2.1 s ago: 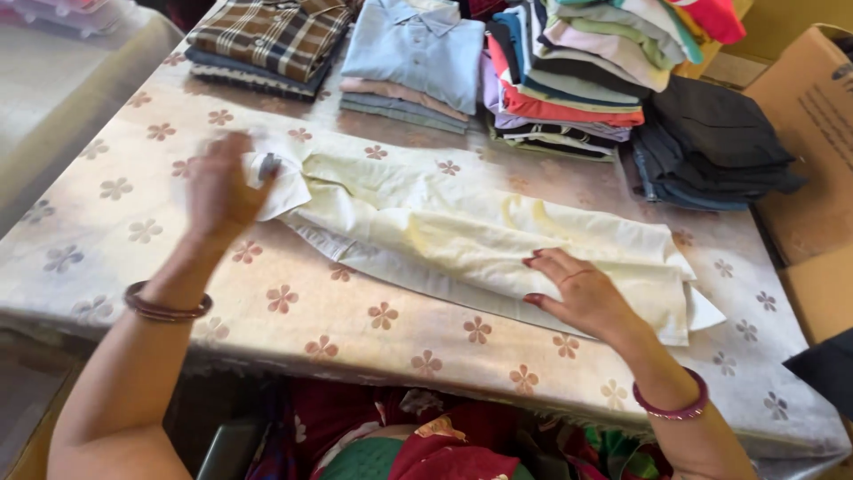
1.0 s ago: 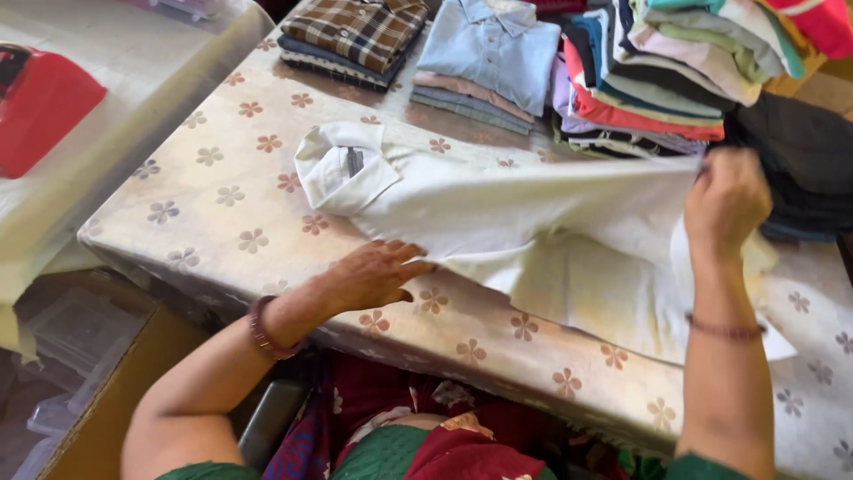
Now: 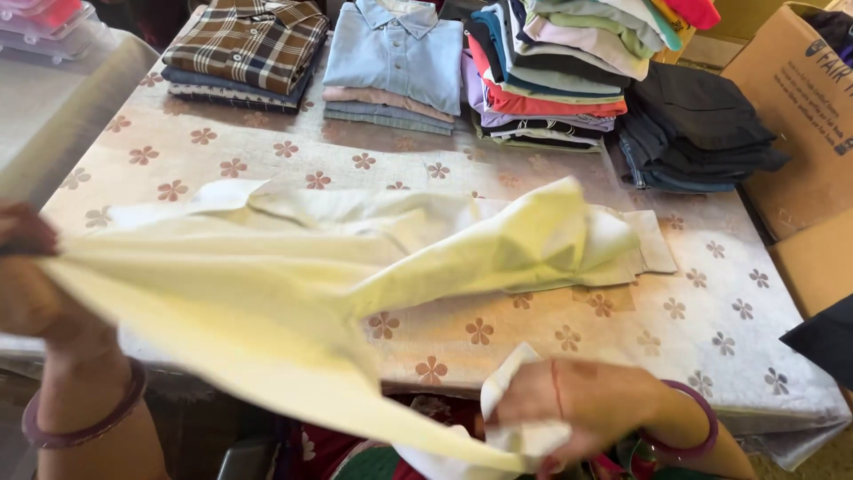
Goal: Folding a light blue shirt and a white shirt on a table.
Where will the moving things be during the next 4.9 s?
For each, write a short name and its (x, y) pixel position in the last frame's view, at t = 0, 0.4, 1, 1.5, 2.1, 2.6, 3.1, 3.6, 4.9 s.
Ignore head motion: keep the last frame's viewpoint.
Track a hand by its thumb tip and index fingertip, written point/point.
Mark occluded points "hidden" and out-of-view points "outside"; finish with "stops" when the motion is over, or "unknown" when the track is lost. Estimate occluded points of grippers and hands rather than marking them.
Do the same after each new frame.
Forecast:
white long-sleeved shirt: (367, 267) (402, 271) (417, 259) (455, 226) (448, 197) (457, 201) (437, 210) (423, 249) (404, 290)
left hand: (24, 249)/(61, 254) (202, 319)/(209, 263) (179, 200)/(170, 180) (350, 272)/(352, 247) (394, 273)/(409, 230) (367, 225)/(392, 213) (327, 248)/(331, 204) (263, 246)/(285, 235) (245, 406)/(218, 368)
right hand: (542, 462)/(502, 418) (530, 290)/(521, 244) (652, 178)/(651, 176) (478, 348)/(477, 291) (500, 202)/(503, 169) (537, 249)/(550, 181) (500, 309)/(501, 271) (482, 392)/(469, 359) (702, 424)/(685, 394)

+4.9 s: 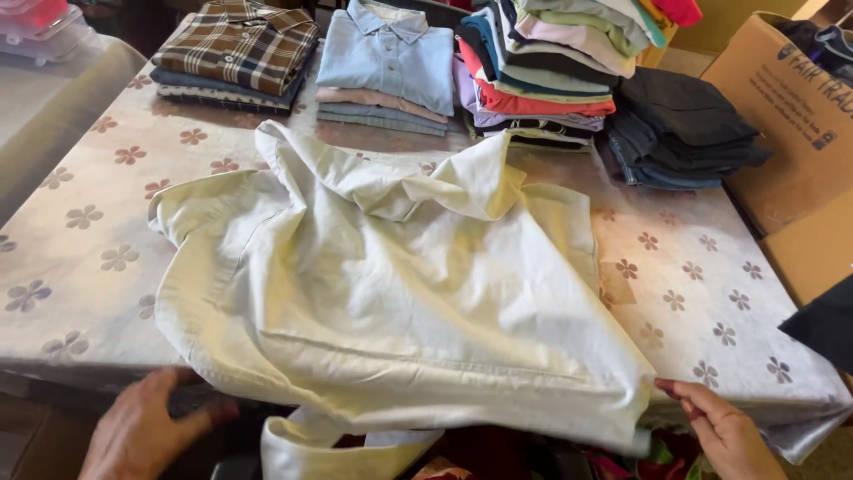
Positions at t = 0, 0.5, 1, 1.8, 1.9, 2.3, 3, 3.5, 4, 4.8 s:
white long-sleeved shirt: (393, 293) (373, 286) (392, 289) (398, 284) (393, 275) (400, 241) (410, 261) (430, 245) (428, 228) (409, 213)
left hand: (233, 411)/(204, 374) (209, 404)/(181, 379) unknown
right hand: (689, 412)/(671, 383) (581, 330)/(588, 318) (639, 303)/(646, 291) (545, 208)/(571, 182) (542, 211)/(563, 185) (584, 109)/(584, 103) (603, 220)/(624, 207) (597, 213)/(612, 212) (527, 189)/(541, 169) (265, 173)/(259, 144)

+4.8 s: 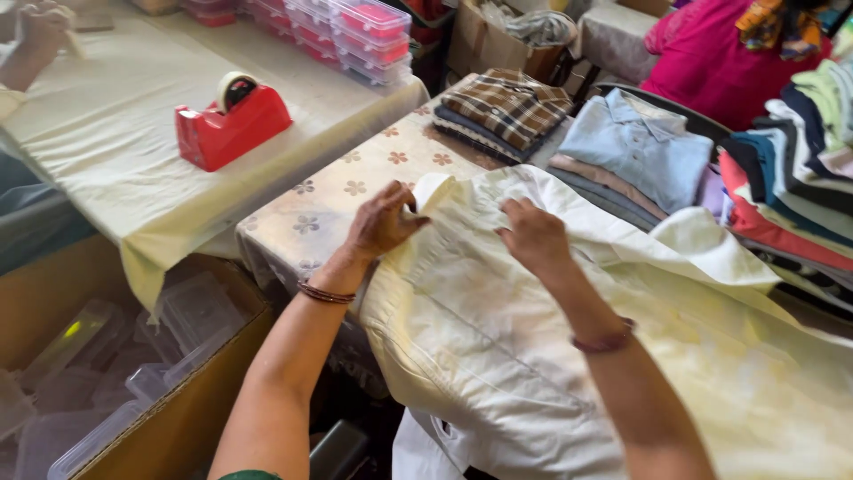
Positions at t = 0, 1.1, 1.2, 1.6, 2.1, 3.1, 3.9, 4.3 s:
white long-sleeved shirt: (600, 327) (590, 331) (589, 331) (592, 332) (601, 326) (604, 335) (607, 348) (599, 353)
left hand: (423, 215)/(412, 209) (414, 217)/(409, 224) (414, 222)/(415, 224) (413, 228)/(415, 217) (416, 228)/(420, 204) (407, 215)/(396, 212) (396, 162)/(395, 176) (434, 183)/(426, 165)
right hand: (499, 233)/(508, 210) (460, 202)/(461, 200) (457, 206)/(460, 200) (443, 218)/(438, 216) (447, 215)/(444, 197) (462, 216)/(483, 202) (467, 214)/(493, 212) (476, 210)/(503, 210)

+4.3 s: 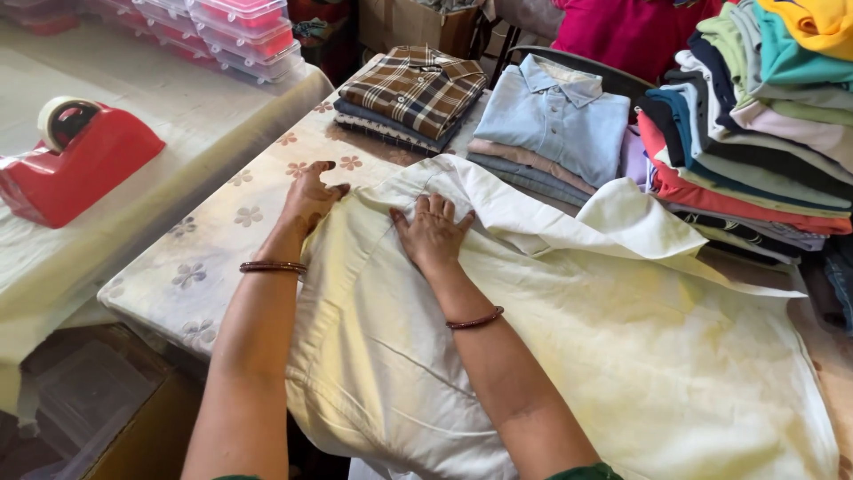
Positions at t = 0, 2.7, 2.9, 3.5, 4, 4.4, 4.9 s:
white long-sleeved shirt: (546, 320) (545, 333) (550, 336) (543, 328) (538, 342) (544, 343) (535, 341)
left hand: (341, 184)/(329, 164) (405, 387)/(425, 335) (518, 410)/(530, 353) (578, 363)/(588, 310) (582, 365)/(590, 313) stops
right hand: (390, 209)/(421, 200) outside outside/(747, 440) outside/(791, 439) outside outside (851, 456)/(839, 457)

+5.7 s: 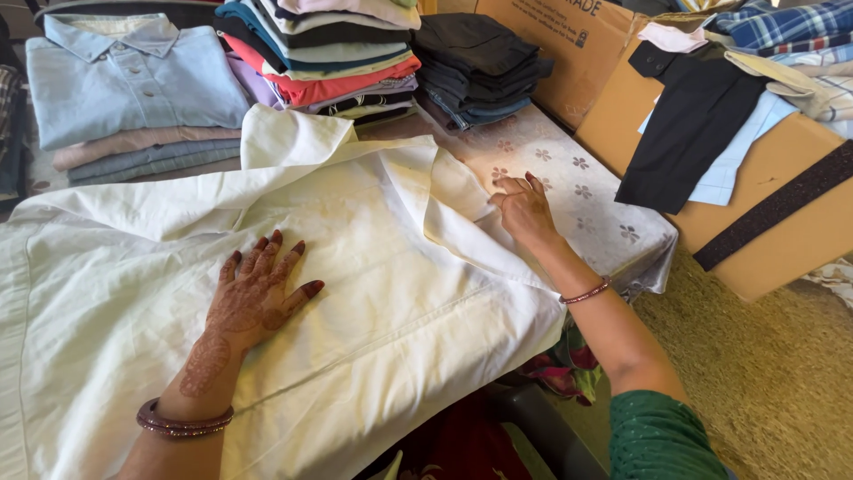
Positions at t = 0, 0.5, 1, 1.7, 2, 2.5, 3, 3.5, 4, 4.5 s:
white long-sleeved shirt: (273, 304) (278, 299) (255, 303) (210, 319) (214, 315) (219, 308) (249, 321) stops
left hand: (318, 289)/(297, 245) (318, 290)/(297, 243) (317, 286)/(296, 243) (315, 286)/(292, 243) (314, 287)/(291, 243) (309, 286)/(287, 242) (266, 272)/(232, 233) (293, 279)/(266, 246) outside (74, 360)/(10, 329)
right hand: (503, 200)/(492, 198) (495, 263)/(497, 225) (422, 260)/(417, 232) (407, 123)/(410, 102) (328, 253)/(315, 213) (372, 177)/(384, 172) (363, 287)/(349, 241) (398, 248)/(401, 199) (490, 269)/(483, 229) (459, 257)/(455, 216)

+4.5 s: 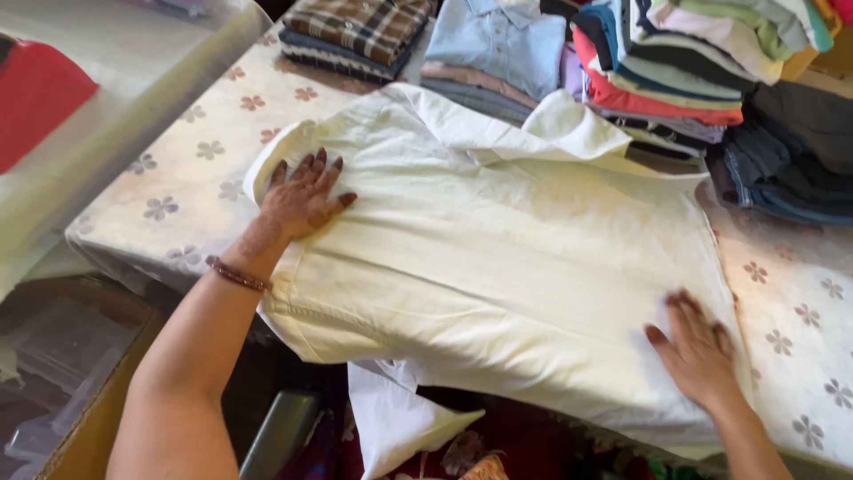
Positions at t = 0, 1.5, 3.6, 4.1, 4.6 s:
white long-sleeved shirt: (486, 260) (486, 260) (473, 257) (462, 257) (504, 231)
left hand: (354, 193)/(339, 154) (359, 164)/(343, 129) unknown
right hand: (644, 326)/(667, 288) (627, 254)/(652, 224) outside outside outside/(851, 366)

